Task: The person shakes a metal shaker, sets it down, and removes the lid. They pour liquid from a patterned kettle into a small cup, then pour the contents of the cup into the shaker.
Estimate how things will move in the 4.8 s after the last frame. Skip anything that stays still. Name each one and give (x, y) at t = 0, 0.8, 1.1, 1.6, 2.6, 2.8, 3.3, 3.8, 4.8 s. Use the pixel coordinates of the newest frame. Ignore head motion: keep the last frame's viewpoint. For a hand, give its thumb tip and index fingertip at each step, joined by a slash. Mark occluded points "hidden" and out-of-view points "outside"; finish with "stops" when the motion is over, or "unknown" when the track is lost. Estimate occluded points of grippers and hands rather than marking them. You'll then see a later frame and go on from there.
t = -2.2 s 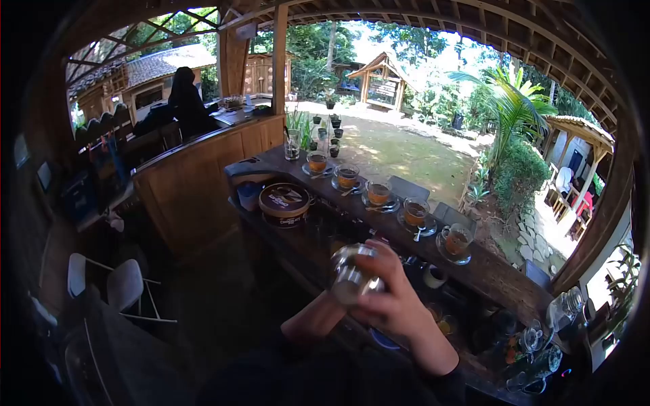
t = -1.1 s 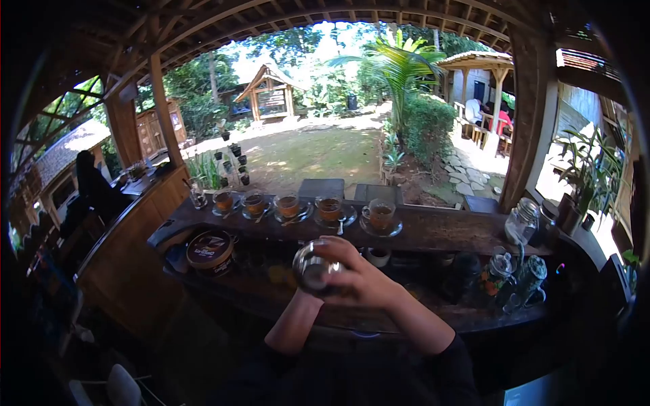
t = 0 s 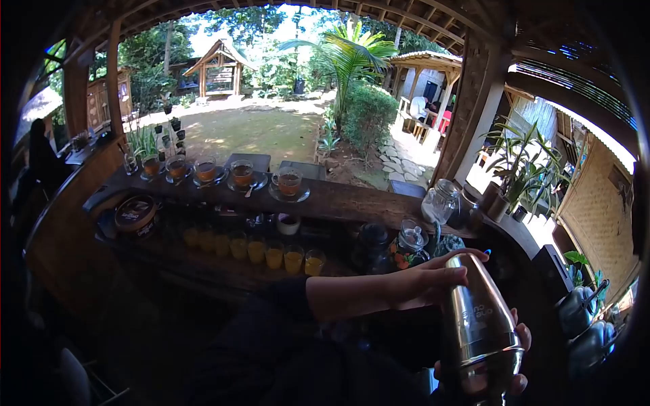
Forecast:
metal cocktail shaker: (480, 327) (420, 290) (381, 213) (261, 215) (425, 271) (434, 224) (267, 260) (147, 247) (158, 192)
left hand: (463, 265)/(483, 255) (392, 202)/(429, 198) (337, 178)/(368, 195) (265, 159)/(309, 177) (403, 178)/(436, 195) (399, 205)/(415, 225) (263, 199)/(295, 193) (150, 187)/(171, 174) (159, 206)/(169, 200)
right hand: (473, 346)/(535, 317) (385, 330)/(505, 308) (364, 242)/(478, 236) (209, 235)/(268, 220) (380, 279)/(470, 251) (413, 249)/(477, 222) (272, 309)/(250, 306) (155, 298)/(138, 314) (143, 210)/(141, 180)

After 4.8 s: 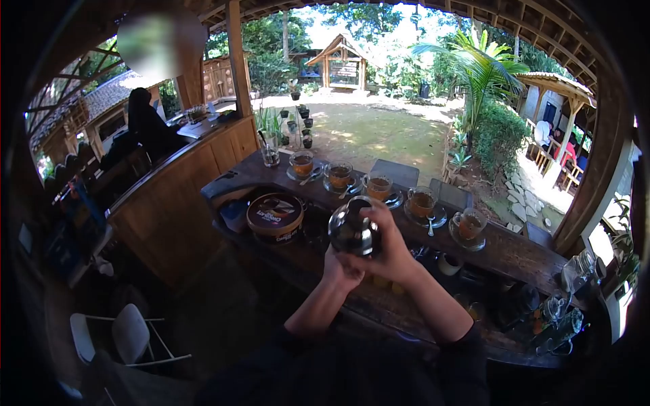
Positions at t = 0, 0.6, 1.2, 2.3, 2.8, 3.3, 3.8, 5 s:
metal cocktail shaker: (354, 229) (359, 345) (465, 296) hidden (592, 335) (593, 324) hidden (497, 283)
left hand: (337, 235)/(353, 230) (335, 251)/(377, 250) (442, 282)/(466, 278) unknown
right hand: (346, 263)/(357, 226) (365, 391)/outside (477, 344)/(507, 316) unknown

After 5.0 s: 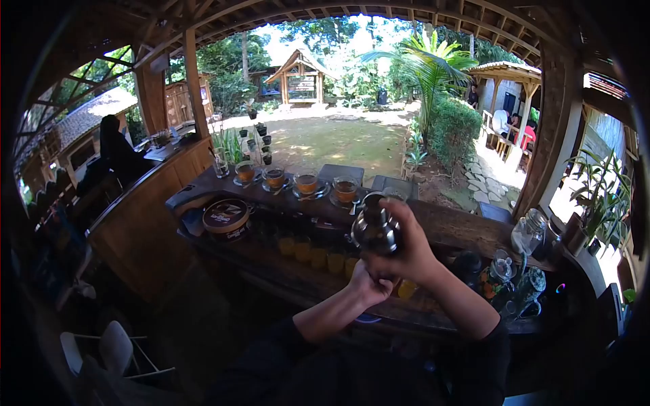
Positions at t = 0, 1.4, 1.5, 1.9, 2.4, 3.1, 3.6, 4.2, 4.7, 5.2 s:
metal cocktail shaker: (376, 227) (224, 254) (233, 225) (257, 246) (406, 250) (572, 348) (579, 322) (562, 324) (503, 322) (516, 307)
left hand: (372, 250)/(389, 249) (230, 204)/(248, 200) (240, 216)/(258, 207) (279, 223)/(295, 212) (397, 249)/(414, 250) (577, 274)/(581, 289) (562, 275)/(561, 299) (544, 253)/(552, 278) (511, 217)/(534, 246) (507, 217)/(524, 244)
right hand: (369, 259)/(378, 209) (228, 290)/(209, 303) (240, 247)/(216, 226) (270, 265)/(248, 263) (403, 282)/(420, 237) (546, 367)/(598, 351) (569, 339)/(598, 333) (544, 338)/(597, 331) (462, 339)/(536, 304) (473, 316)/(543, 297)

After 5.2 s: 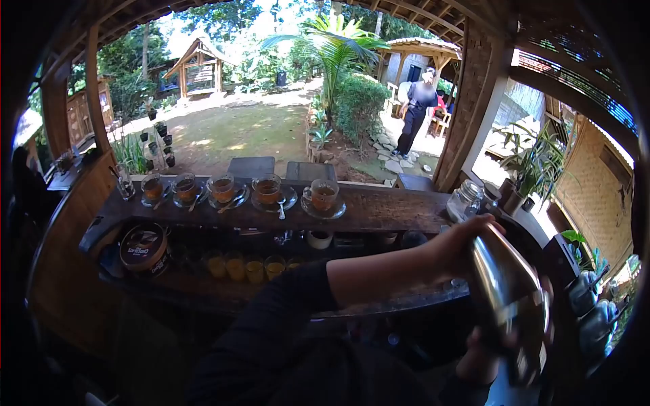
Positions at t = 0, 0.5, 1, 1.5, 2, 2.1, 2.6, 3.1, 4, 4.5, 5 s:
metal cocktail shaker: (510, 299) (515, 279) (537, 283) (539, 321) (488, 319) (475, 274) (481, 261) (537, 289) (468, 301) (229, 332) (151, 288)
left hand: (487, 217)/(501, 238) (487, 253)/(492, 271) (504, 261)/(510, 275) (520, 260)/(524, 266) (477, 239)/(487, 249) (442, 230)/(454, 248) (445, 234)/(455, 249) (506, 249)/(512, 265) (443, 236)/(461, 241) (211, 243)/(232, 236) (149, 245)/(161, 238)
right hand: (469, 315)/(535, 288) (500, 296)/(546, 292) (536, 299)/(577, 287) (522, 358)/(568, 312) (492, 341)/(530, 287) (452, 297)/(515, 277) (472, 284)/(528, 274) (524, 310)/(572, 293) (459, 337)/(500, 344) (253, 356)/(236, 404) (163, 313)/(137, 325)

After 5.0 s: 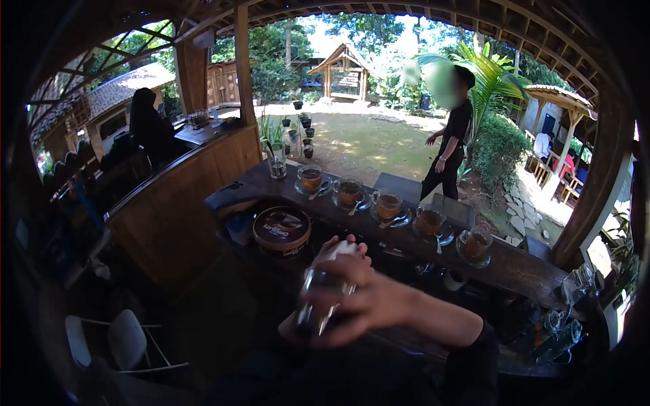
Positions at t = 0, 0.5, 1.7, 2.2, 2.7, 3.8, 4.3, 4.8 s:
metal cocktail shaker: (327, 289) (330, 231) (294, 246) (320, 281) (413, 401) (484, 371) (472, 349) (504, 338)
left hand: (327, 242)/(347, 241) (337, 251)/(351, 251) (296, 254)/(307, 250) (320, 269)/(339, 261) (401, 311)/(426, 311) (467, 360)/(474, 342) (444, 317)/(464, 309) (481, 290)/(497, 286)
right hand: (335, 318)/(317, 329) (325, 261)/(326, 217) (286, 288)/(276, 242) (318, 336)/(308, 304) outside outside/(511, 396) (471, 392)/(499, 380) (516, 312)/(509, 283)

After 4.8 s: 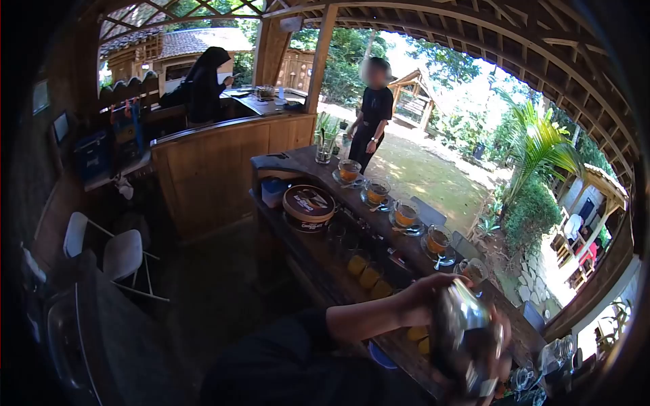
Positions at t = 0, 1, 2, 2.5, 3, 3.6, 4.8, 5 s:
metal cocktail shaker: (465, 338) (545, 398) hidden outside (494, 374) (393, 234) (335, 263) (340, 315)
left hand: (453, 277)/(470, 284) (556, 349)/(558, 364) (565, 385)/(563, 394) (563, 349)/(564, 361) (535, 306)/(543, 325) (400, 243)/(413, 247) (343, 264)/(347, 252) (352, 259)/(372, 254)
right hand: (481, 314)/(483, 291) (522, 402)/(560, 400) unknown

